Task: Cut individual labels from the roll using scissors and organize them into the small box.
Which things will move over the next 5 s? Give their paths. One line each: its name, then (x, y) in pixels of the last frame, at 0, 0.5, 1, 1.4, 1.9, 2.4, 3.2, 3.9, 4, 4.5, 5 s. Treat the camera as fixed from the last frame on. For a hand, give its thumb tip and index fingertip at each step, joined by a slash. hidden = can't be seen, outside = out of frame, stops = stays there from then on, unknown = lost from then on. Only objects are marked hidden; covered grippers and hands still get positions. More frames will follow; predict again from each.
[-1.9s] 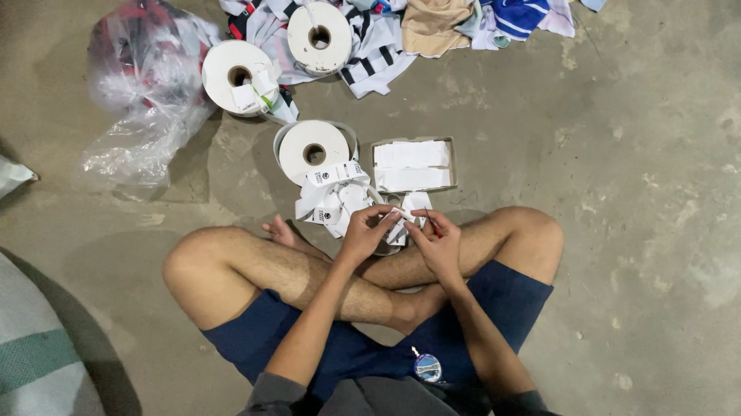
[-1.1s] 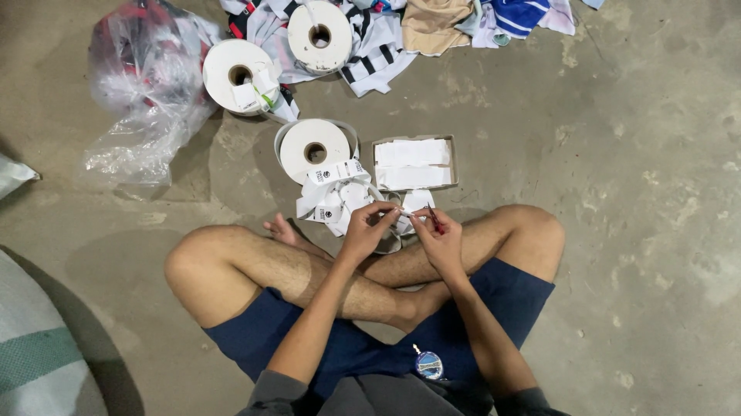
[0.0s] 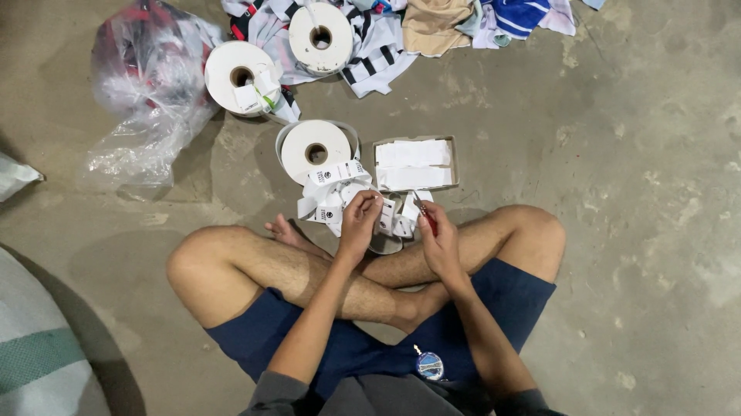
red-handled thread snips: (424, 213) (410, 214) (411, 215) (416, 217) (416, 219) (416, 220) (439, 218) (428, 224) stops
stack of cut white labels: (373, 205) (372, 205) (375, 209) (378, 210) (377, 211) (378, 211) (380, 204) (396, 216) stops
left hand: (376, 198)/(380, 198) (378, 197)/(379, 194) (390, 203)/(388, 192) (393, 205)/(393, 198) (388, 207)/(387, 201) (386, 209)/(385, 202) (384, 201)/(385, 197) (401, 217)/(400, 213) stops
right hand: (424, 216)/(421, 202) (406, 222)/(407, 206) (407, 223)/(411, 205) (411, 226)/(423, 217) (412, 227)/(423, 221) (412, 228)/(423, 224) (421, 216)/(436, 202) (410, 223)/(412, 216) stops

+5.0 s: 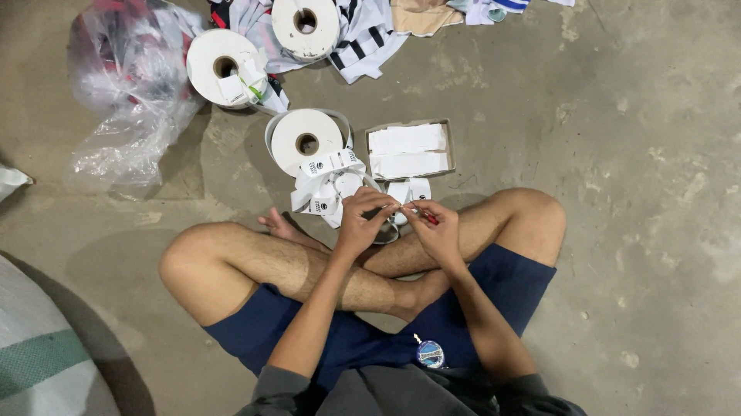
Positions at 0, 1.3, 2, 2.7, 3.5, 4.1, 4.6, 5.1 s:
stack of cut white labels: (390, 207) (380, 203) (393, 220) (392, 201) (378, 197) (374, 198) (376, 197) (386, 208)
left hand: (398, 205)/(399, 204) (393, 202)/(392, 200) (406, 229)/(414, 218) (401, 206)/(397, 199) (382, 193)/(382, 192) (386, 196)/(386, 194) (387, 193)/(385, 192) (399, 205)/(399, 200)

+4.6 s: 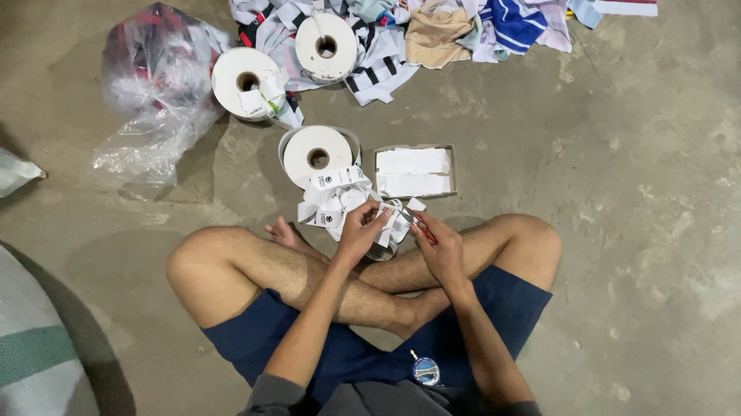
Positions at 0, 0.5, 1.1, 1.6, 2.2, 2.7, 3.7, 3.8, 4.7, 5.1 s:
stack of cut white labels: (381, 214) (390, 225) (394, 226) (392, 223) (372, 210) (374, 210) (375, 210) (375, 211) (384, 217) (384, 217)
left hand: (392, 211)/(390, 210) (402, 223)/(402, 218) (407, 229)/(405, 224) (401, 226)/(403, 221) (380, 205)/(384, 201) (381, 206)/(384, 201) (384, 205)/(387, 200) (385, 205)/(387, 200) (400, 218)/(398, 216) (400, 217)/(398, 216)

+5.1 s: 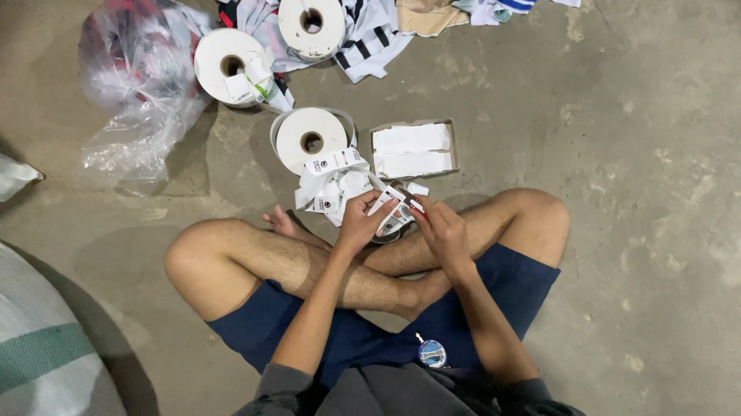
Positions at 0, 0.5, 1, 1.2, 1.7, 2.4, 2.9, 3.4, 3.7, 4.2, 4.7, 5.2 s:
red-handled thread snips: (411, 203) (412, 204) (412, 204) (412, 206) (414, 206) (414, 205) (428, 209) (446, 203) (427, 214) (428, 196) (431, 153) (417, 127)
stack of cut white labels: (382, 202) (384, 202) (388, 202) (389, 203) (393, 204) (395, 207) (398, 214) (388, 202) (375, 201) (363, 204) (339, 215) (337, 192)
left hand: (399, 202)/(397, 200) (399, 202)/(397, 201) (401, 204)/(398, 203) (402, 208)/(399, 204) (403, 211)/(401, 207) (406, 212)/(404, 209) (410, 216)/(404, 218) (387, 198)/(398, 185) (387, 190)/(393, 191) (384, 188)/(387, 186) (373, 186)/(379, 171) (370, 178)/(376, 172)
right hand: (412, 210)/(417, 198) (412, 210)/(417, 200) (411, 212)/(415, 201) (412, 212)/(415, 201) (411, 211)/(416, 200) (412, 212)/(416, 201) (413, 210)/(415, 205) (430, 197)/(429, 195) (408, 210)/(406, 204) (401, 190)/(402, 206) (423, 152)/(416, 157) (414, 128)/(420, 133)

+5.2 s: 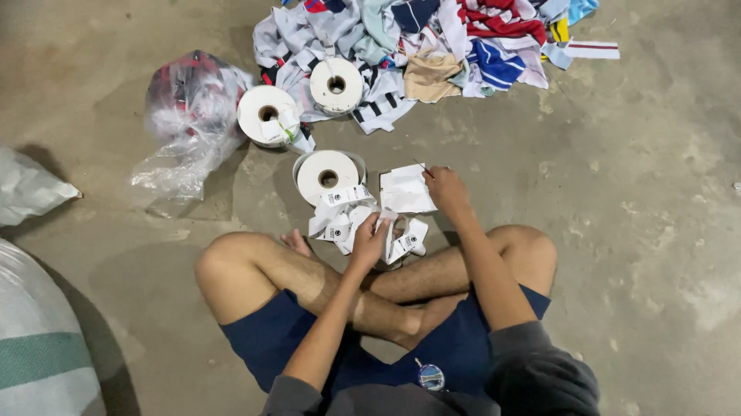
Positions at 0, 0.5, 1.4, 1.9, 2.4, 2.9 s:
red-handled thread snips: (428, 173) (431, 142) (403, 191) (405, 197) (436, 168) (443, 168)
unrolled white label strip: (344, 215) (344, 215) (352, 197) stops
stack of cut white labels: (383, 222) (417, 162) (419, 106) stops
small cardboard box: (410, 188) (410, 188) (421, 173) (413, 177) (411, 150) (411, 150)
left hand: (385, 217)/(391, 212) (405, 162)/(392, 161) (404, 253)/(397, 249) (404, 242)/(396, 243) (396, 189)/(401, 181) (383, 177)/(403, 164)
right hand: (426, 174)/(431, 179) (408, 158)/(425, 165) (411, 200)/(414, 199) (412, 206)/(415, 208) (411, 177)/(430, 186) (413, 173)/(421, 181)

